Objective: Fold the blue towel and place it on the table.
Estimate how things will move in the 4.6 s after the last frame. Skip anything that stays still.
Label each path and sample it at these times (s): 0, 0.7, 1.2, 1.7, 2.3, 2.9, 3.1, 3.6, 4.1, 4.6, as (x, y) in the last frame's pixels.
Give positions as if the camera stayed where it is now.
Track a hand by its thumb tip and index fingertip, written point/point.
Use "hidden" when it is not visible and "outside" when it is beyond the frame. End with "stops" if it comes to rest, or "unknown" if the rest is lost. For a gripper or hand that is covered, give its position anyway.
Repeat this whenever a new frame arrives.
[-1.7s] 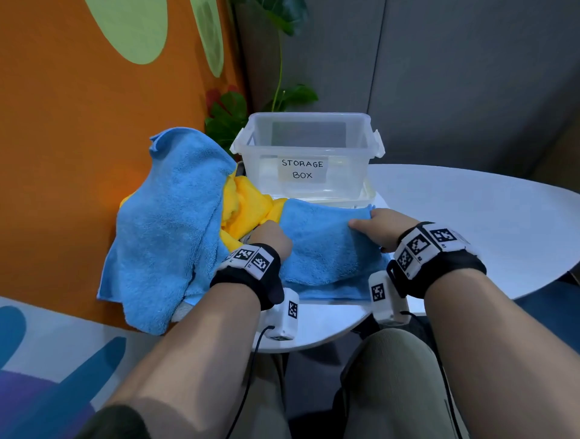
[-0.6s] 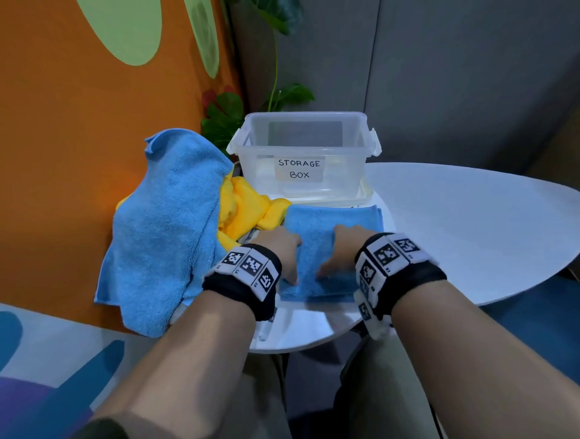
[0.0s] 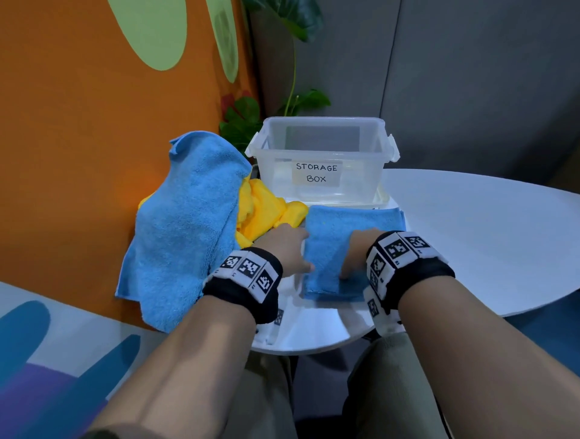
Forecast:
blue towel: (186, 226) (207, 215) (201, 218) (196, 175) (267, 161) (272, 185) (276, 205) (279, 202) (255, 158) (287, 200)
left hand: (316, 265)/(308, 231) (186, 193)/(188, 185) (187, 143)/(188, 139) (144, 20)/(150, 16) outside (178, 72)/(197, 60) (229, 100)/(236, 86) (269, 141)/(266, 133) (210, 68)/(195, 37) (262, 114)/(238, 115)
right hand: (339, 272)/(354, 255) (227, 175)/(232, 158) (212, 133)/(201, 132) (276, 132)/(291, 144) (400, 13)/(400, 23) (351, 50)/(361, 62) (314, 89)/(325, 95) (278, 144)/(281, 127) (362, 80)/(347, 63) (283, 118)/(289, 109)

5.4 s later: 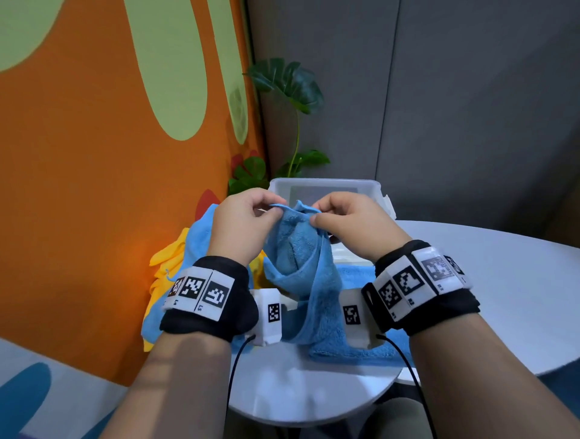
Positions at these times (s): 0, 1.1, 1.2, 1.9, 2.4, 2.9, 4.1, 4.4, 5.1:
blue towel: (306, 272) (304, 258) (302, 252) (303, 206) (289, 208) (289, 200) (320, 260) (323, 262) (333, 251)
left hand: (280, 208)/(287, 201) (296, 179)/(294, 171) (298, 168)/(298, 162) (288, 103)/(293, 101) (212, 96)/(214, 91) (175, 119)/(176, 117) (306, 202)/(303, 196) (317, 198)/(317, 185) (317, 233)/(316, 212)
right hand: (310, 218)/(309, 219) (341, 209)/(319, 208) (326, 201)/(312, 204) (341, 223)/(348, 232) (370, 236)/(375, 248) (400, 197)/(404, 200) (329, 203)/(338, 206) (324, 199)/(331, 201) (348, 200)/(335, 193)

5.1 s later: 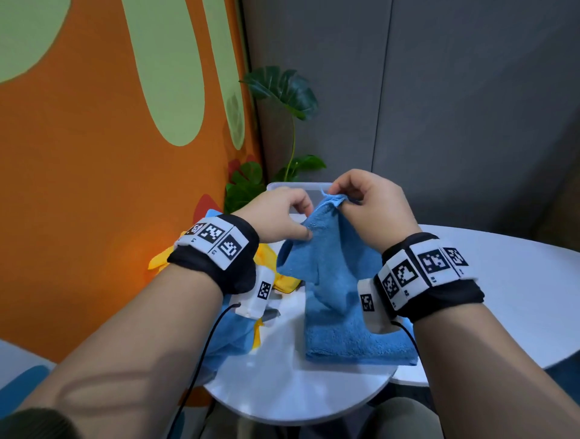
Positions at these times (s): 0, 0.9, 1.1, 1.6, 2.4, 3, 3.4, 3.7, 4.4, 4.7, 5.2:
blue towel: (328, 252) (317, 231) (318, 230) (326, 241) (362, 308) (371, 320) (375, 316) (373, 319) (363, 319) (327, 338) (327, 338)
blue towel with white tag: (231, 335) (231, 335) (231, 335) (231, 335) (231, 335) (231, 335) (231, 335) (231, 335) (231, 335) (231, 335) (208, 289)
left hand: (313, 234)/(312, 215) (270, 181)/(266, 180) (265, 188)/(288, 192) (284, 210)/(293, 209) (317, 293)/(298, 277) (316, 316)/(309, 282) (325, 305)/(320, 275) (329, 319)/(320, 295) (318, 344)/(314, 298) (302, 293)/(300, 261) (230, 267)/(232, 252)
right hand: (343, 202)/(330, 196) (383, 196)/(394, 187) (383, 202)/(378, 201) (369, 218)/(365, 187) (378, 292)/(395, 297) (389, 304)/(403, 304) (402, 300)/(408, 307) (407, 296)/(408, 296) (341, 332)/(375, 296) (317, 297)/(337, 286) (241, 298)/(255, 290)

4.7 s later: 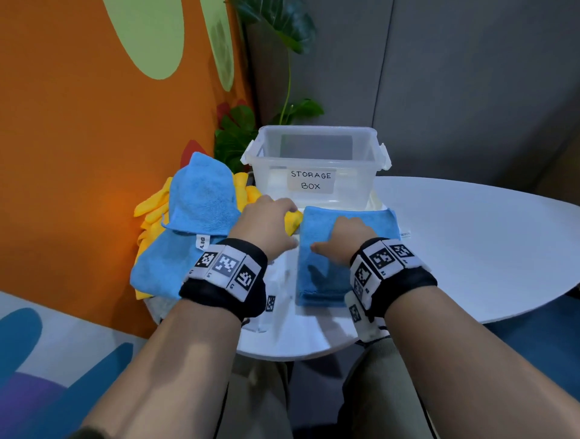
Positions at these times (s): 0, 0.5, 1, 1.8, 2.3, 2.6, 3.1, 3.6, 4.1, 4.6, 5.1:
blue towel with white tag: (190, 226) (208, 226) (214, 225) (244, 175) (239, 146) (253, 198) (265, 212) (271, 212) (271, 195) (270, 185) (261, 168)
left hand: (296, 239)/(294, 207) (219, 212)/(221, 197) (201, 167)/(207, 171) outside outside/(51, 2) (142, 111)/(141, 126) (265, 147)/(265, 157) (255, 155)/(282, 145) (252, 174)/(258, 165) (184, 87)/(199, 84) (162, 15)/outside
right hand: (311, 243)/(333, 234) (233, 244)/(247, 236) (255, 157)/(249, 162) (345, 114)/(354, 124) (373, 29)/(379, 40) (345, 135)/(344, 139) (278, 156)/(278, 161) (282, 138)/(268, 135) (302, 79)/(275, 84) (351, 55)/(335, 47) (354, 32)/(339, 13)

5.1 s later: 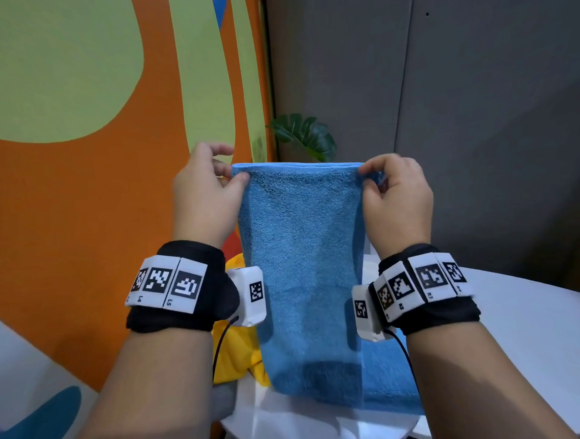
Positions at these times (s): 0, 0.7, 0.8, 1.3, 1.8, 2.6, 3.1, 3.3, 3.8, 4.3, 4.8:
blue towel with white tag: (304, 276) (309, 311) (307, 310) (286, 259) (282, 246) (274, 240) (278, 242) (281, 247) (297, 303) (323, 308) (335, 310)
left hand: (242, 170)/(237, 153) (300, 222)/(305, 214) (289, 213)/(293, 214) (264, 157)/(273, 156) (279, 150)/(287, 151) (185, 164)/(193, 162) (180, 179)/(186, 178) (181, 188)/(187, 189) (237, 235)/(242, 235) (317, 258)/(316, 265) (306, 270)/(319, 261)
right hand: (371, 179)/(360, 170) (308, 214)/(314, 199) (310, 221)/(316, 213) (312, 254)/(318, 243) (306, 253)/(291, 234) (361, 245)/(361, 250) (381, 233)/(383, 237) (384, 230)/(389, 235) (350, 245)/(354, 252) (317, 260)/(325, 263) (341, 265)/(331, 255)

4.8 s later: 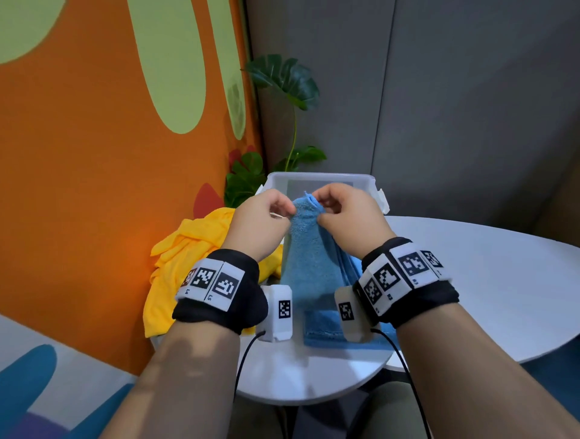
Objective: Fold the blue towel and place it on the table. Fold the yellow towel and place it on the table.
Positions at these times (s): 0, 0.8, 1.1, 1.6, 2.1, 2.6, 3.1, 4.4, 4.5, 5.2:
blue towel with white tag: (313, 258) (345, 280) (343, 289) (342, 289) (351, 287) (351, 289) (348, 291) (355, 285) stops
yellow towel: (186, 267) (186, 267) (186, 267) (186, 267) (186, 267) (186, 267) (186, 267) (216, 267) (218, 266) (241, 252)
left hand: (283, 220)/(295, 210) (308, 269)/(307, 270) (310, 289)/(306, 293) (310, 292)/(307, 267) (318, 294)/(310, 271) (334, 310)/(329, 273) (316, 324)/(313, 276) (208, 271)/(203, 254) (208, 269)/(203, 253) (212, 197)/(222, 196)
right hand: (319, 213)/(308, 202) (381, 234)/(395, 224) (375, 279)/(391, 288) (370, 285)/(388, 279) (389, 300)/(406, 292) (343, 308)/(367, 273) (343, 319)/(377, 281) (230, 263)/(237, 245) (234, 250)/(240, 239) (255, 190)/(249, 171)

